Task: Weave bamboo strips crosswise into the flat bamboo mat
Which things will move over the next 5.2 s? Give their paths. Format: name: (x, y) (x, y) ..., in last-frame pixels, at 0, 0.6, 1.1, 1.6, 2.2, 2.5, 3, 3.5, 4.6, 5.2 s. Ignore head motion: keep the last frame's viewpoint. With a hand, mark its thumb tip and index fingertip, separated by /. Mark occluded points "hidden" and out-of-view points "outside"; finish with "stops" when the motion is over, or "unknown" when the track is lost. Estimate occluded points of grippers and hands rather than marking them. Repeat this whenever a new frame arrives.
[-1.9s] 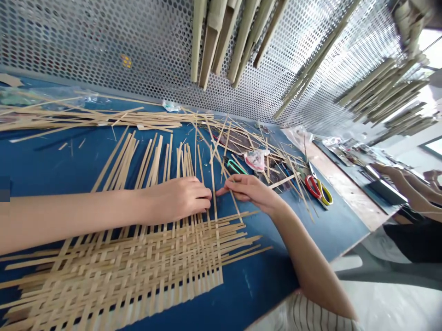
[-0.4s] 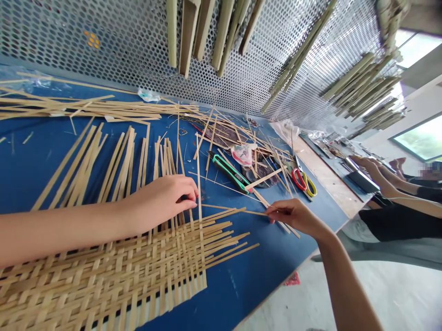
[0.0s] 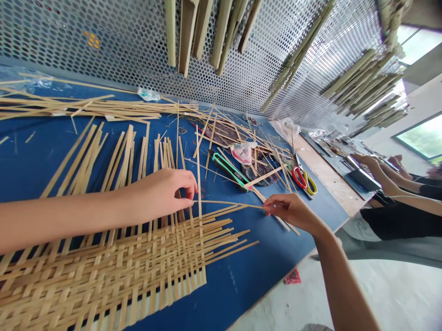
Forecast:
thin bamboo strip: (231, 203) (228, 206) (228, 207) (223, 205) (218, 204) stops
long thin bamboo strip: hidden hidden (188, 165) (199, 171) (198, 171) (198, 169) stops
left hand: (194, 200)/(186, 204) (187, 204)/(179, 207) (184, 202)/(177, 206) (183, 186)/(177, 200) (187, 183)/(179, 195) (180, 187)/(182, 197) (182, 184)/(176, 194) (179, 182)/(177, 192) (181, 186)/(176, 199) (164, 176)/(172, 199)
right hand: (261, 208)/(264, 213) (241, 165)/(235, 183) (224, 212)/(224, 207) (223, 208)/(225, 208) (218, 206)/(222, 205) stops

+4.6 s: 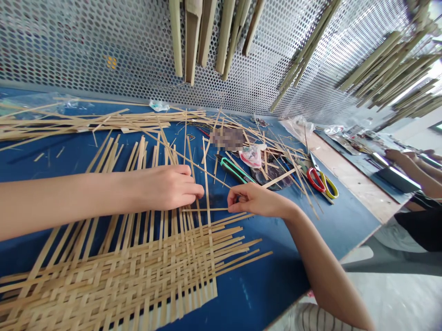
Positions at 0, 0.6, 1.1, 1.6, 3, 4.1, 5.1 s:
thin bamboo strip: (229, 210) (229, 209) (230, 210) (231, 210) (229, 203) (222, 205) (219, 205)
long thin bamboo strip: (209, 174) (210, 174) (210, 175) (209, 175) (211, 180) (203, 186) (204, 185)
left hand: (190, 193)/(185, 206) (173, 184)/(181, 206) (174, 180)/(188, 198) (180, 184)/(189, 197) unknown
right hand: (229, 210)/(231, 210) (231, 211)/(233, 210) (230, 213)/(230, 214) (225, 211)/(236, 215) (219, 204)/(228, 208) (212, 205)/(221, 207) (213, 204)/(222, 206)

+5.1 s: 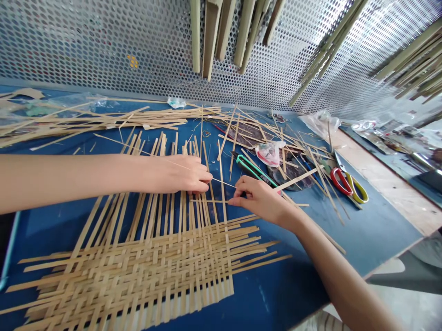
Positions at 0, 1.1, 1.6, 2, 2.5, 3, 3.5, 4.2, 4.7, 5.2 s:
left hand: (201, 183)/(193, 193) (197, 186)/(191, 194) (183, 196)/(186, 202) (173, 209)/(189, 200) (175, 209)/(191, 198) (190, 187)/(191, 200) (198, 187)/(190, 198) (193, 188)/(186, 200) (176, 204)/(189, 201) (175, 202)/(188, 199)

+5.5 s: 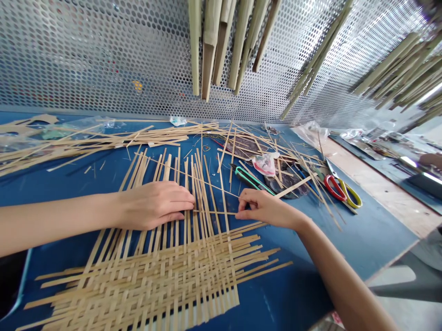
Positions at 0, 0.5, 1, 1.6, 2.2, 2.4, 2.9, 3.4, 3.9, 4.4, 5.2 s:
thin bamboo strip: (238, 214) (238, 213) (238, 214) (239, 213) (239, 214) (238, 214) (238, 213) (236, 213) (234, 210) (237, 209) (228, 211)
left hand: (184, 214)/(194, 210) (179, 204)/(194, 211) (194, 198)/(194, 212) (201, 198)/(195, 210) (200, 198)/(195, 207) (199, 196)/(192, 206) (195, 198)/(195, 207) (188, 195)/(192, 208) (181, 194)/(190, 210) (185, 194)/(190, 210) (180, 192)/(175, 202)
right hand: (234, 216)/(241, 215) (235, 217)/(241, 216) (235, 216)/(241, 216) (235, 216)/(242, 216) (235, 216)/(241, 215) (234, 216)/(241, 215) (234, 216)/(241, 215) (232, 215)/(240, 215) (229, 212)/(235, 213) (238, 211)/(239, 213) (227, 212)/(230, 214)

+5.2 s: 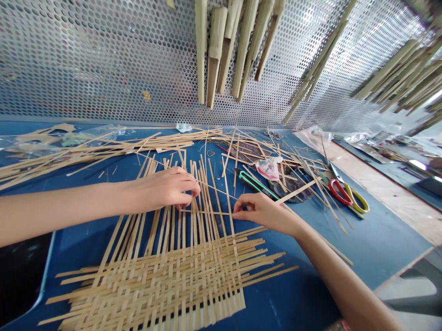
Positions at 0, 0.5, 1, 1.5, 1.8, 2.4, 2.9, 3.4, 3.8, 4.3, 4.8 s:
left hand: (188, 195)/(182, 205) (185, 198)/(179, 210) (183, 198)/(178, 210) (184, 202)/(178, 208) (186, 201)/(182, 208) (185, 203)/(179, 208) (186, 206)/(171, 213) (182, 205)/(174, 210) (187, 204)/(180, 209) (184, 200)/(182, 209) (175, 198)/(181, 209)
right hand: (232, 216)/(235, 217) (236, 218)/(239, 218) (236, 218)/(240, 219) (235, 219)/(239, 220) (235, 220)/(239, 219) (234, 219)/(239, 219) (239, 222)/(241, 220) (240, 222)/(241, 220) (239, 220)/(240, 218) (238, 218)/(240, 218) (234, 218)/(236, 218)

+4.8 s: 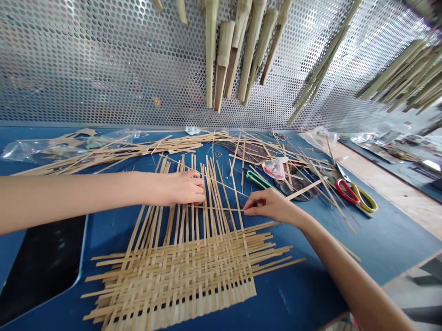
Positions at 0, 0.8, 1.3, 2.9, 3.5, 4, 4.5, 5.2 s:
left hand: (188, 195)/(193, 204) (183, 196)/(191, 206) (190, 195)/(187, 206) (197, 193)/(194, 199) (190, 190)/(183, 198) (185, 192)/(181, 206) (156, 200)/(181, 215) (154, 205)/(182, 221)

